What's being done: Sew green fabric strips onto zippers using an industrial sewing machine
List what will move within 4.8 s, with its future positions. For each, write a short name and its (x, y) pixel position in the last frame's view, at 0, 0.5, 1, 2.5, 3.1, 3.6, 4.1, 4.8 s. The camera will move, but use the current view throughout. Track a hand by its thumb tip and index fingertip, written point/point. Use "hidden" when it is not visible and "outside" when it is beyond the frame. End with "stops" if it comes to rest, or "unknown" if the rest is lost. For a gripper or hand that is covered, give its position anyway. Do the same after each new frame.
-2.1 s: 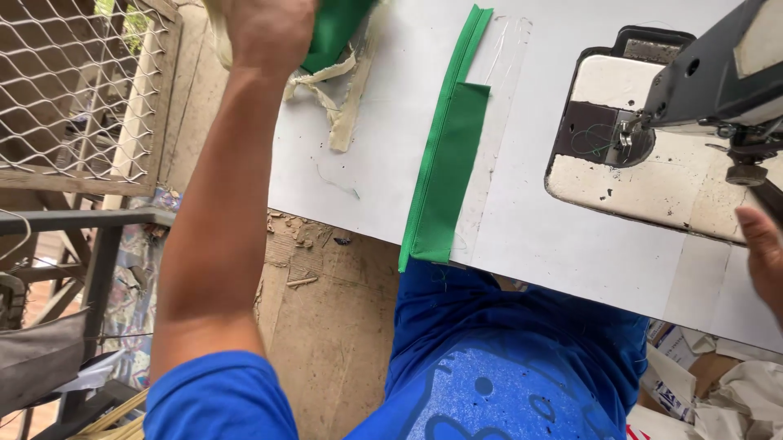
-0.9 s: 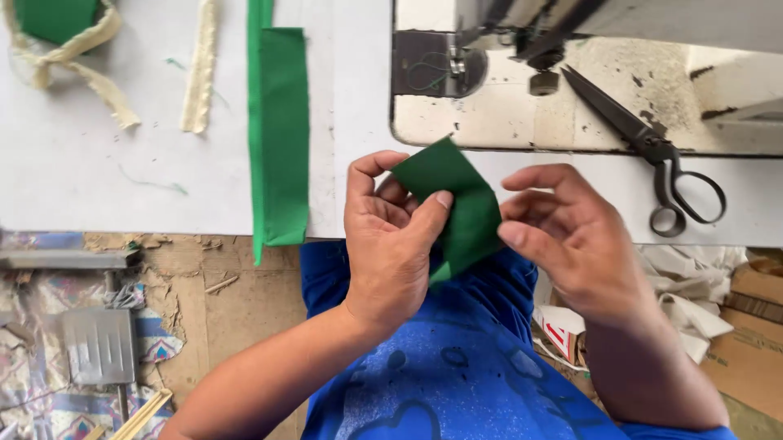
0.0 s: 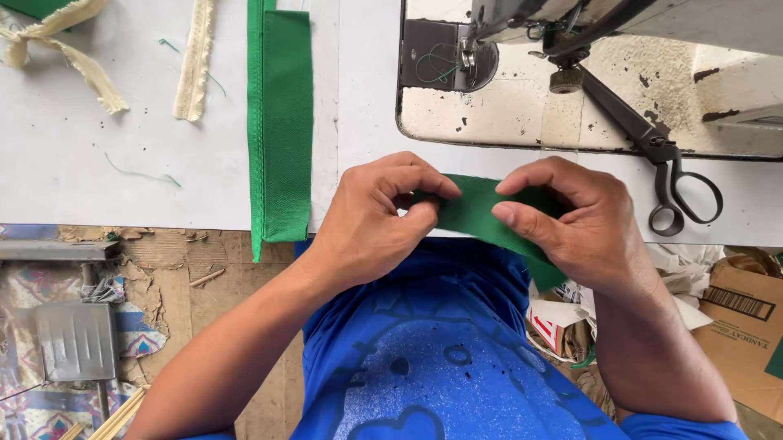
green fabric strip: (480, 210) (468, 204) (421, 220) (422, 169) (392, 211) (371, 187) (352, 173) (450, 116)
left hand: (423, 207)/(459, 199) (442, 211)/(437, 198) (430, 186)/(412, 143) (423, 194)/(427, 79) (444, 184)/(445, 83) (449, 140)/(460, 80) (433, 112)/(453, 80) (449, 120)/(431, 128)
right hand: (497, 209)/(504, 195) (493, 202)/(492, 176) (445, 218)/(441, 222) (447, 186)/(460, 197) (452, 178)/(447, 179) (460, 137)/(467, 153) (458, 161)/(459, 130) (460, 164)/(458, 129)

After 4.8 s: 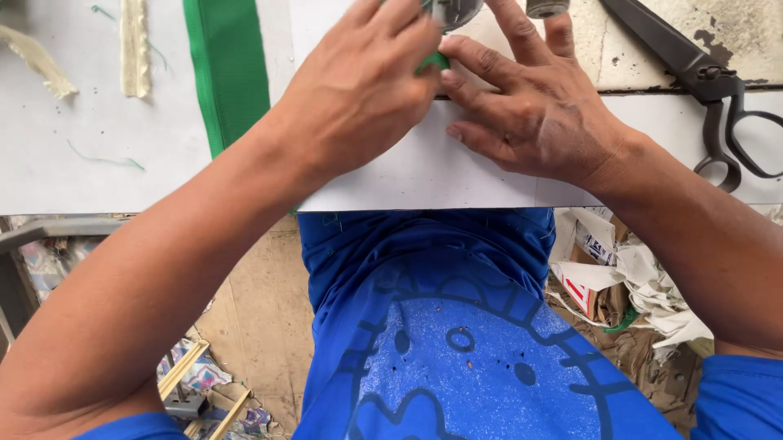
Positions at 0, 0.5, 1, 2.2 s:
green fabric strip: (433, 61) (448, 11) (454, 26) outside
green zipper with attached fabric panel: (232, 76) (232, 76) (232, 76) (296, 248)
left hand: (431, 67)/(409, 79) (422, 44)/(422, 43) (394, 50)/(421, 45) (451, 15)/(434, 37)
right hand: (451, 121)/(444, 77) (433, 109)/(455, 36) (437, 113)/(457, 40) (405, 233)/(387, 225)

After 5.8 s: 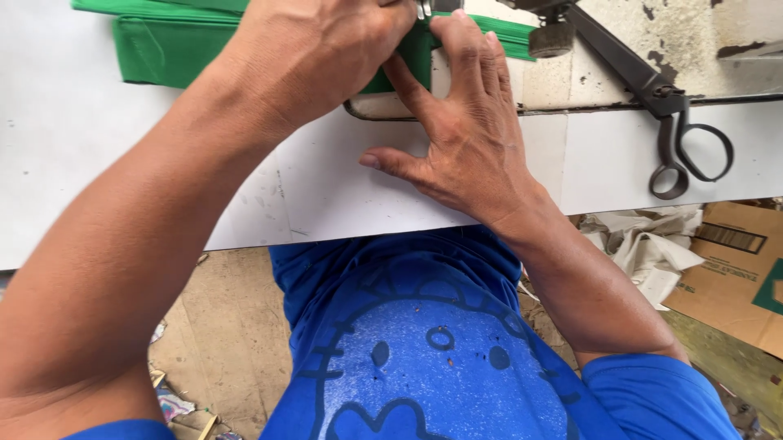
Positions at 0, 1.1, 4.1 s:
green fabric strip: (226, 4) outside (294, 134)
green zipper with attached fabric panel: (226, 43) (244, 45) (361, 218)
left hand: (370, 11)/(383, 20) (390, 23)/(385, 34) (382, 51)/(389, 64)
right hand: (361, 158)/(382, 52) (371, 173)/(392, 67) unknown

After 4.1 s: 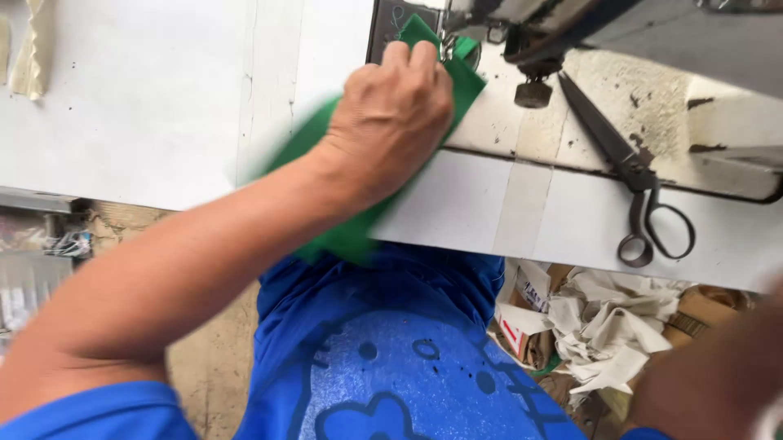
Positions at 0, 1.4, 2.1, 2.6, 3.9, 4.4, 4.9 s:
green fabric strip: (321, 132) (410, 157) (383, 181) (380, 187) hidden (404, 148) (392, 177)
green zipper with attached fabric panel: (361, 220) (451, 167) (427, 223) (438, 178) hidden (448, 162) (467, 138)
left hand: (413, 81)/(416, 93) (436, 177)/(422, 153) (392, 242)/(394, 243) (383, 278)/(365, 276) unknown

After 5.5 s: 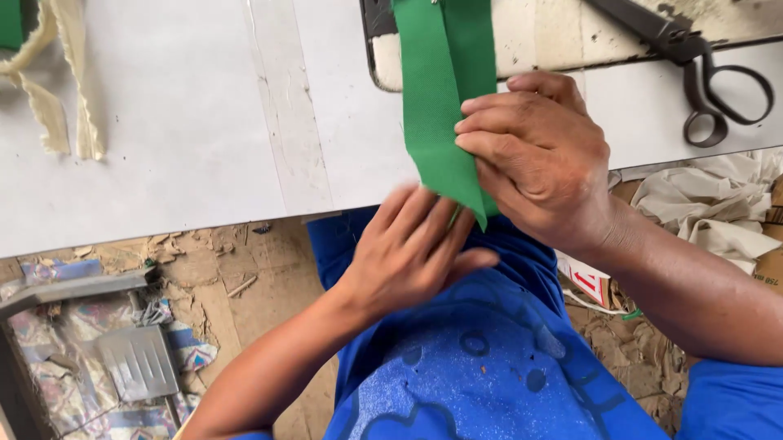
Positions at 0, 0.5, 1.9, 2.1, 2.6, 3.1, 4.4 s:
green fabric strip: (431, 108) (431, 124) (458, 154) (445, 145) (435, 76) (416, 28) (424, 23)
green zipper with attached fabric panel: (475, 76) (477, 88) (488, 85) (478, 71) (475, 52) outside (467, 17)
left hand: (502, 258)/(465, 214) (467, 224)/(485, 208) (462, 112)/(461, 70) (449, 106)/(452, 59) (450, 103)/(452, 71) (385, 40)/(373, 54) (431, 99)/(441, 78)
right hand: (464, 148)/(457, 143) (465, 175)/(459, 169) (495, 187)/(476, 170) (474, 178)/(460, 161) (458, 145)/(453, 137) (445, 59)/(440, 59) (453, 109)/(451, 102)

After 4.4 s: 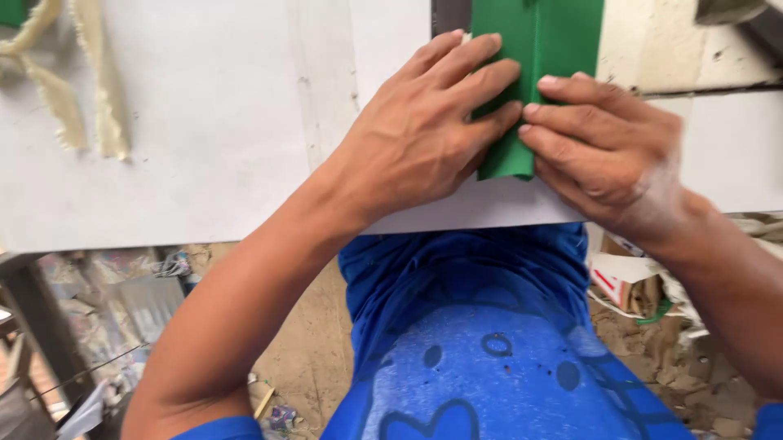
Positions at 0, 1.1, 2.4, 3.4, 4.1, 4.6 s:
green fabric strip: (507, 37) (527, 23) (535, 23) outside outside outside
green zipper with attached fabric panel: (563, 37) (520, 57) (541, 4) outside (531, 39) (533, 45)
right hand: (524, 144)/(521, 133) (520, 28)/(537, 43) (547, 14)/(572, 35) (532, 46)/(535, 36) (541, 19)/(533, 31) (544, 9)/(542, 23)

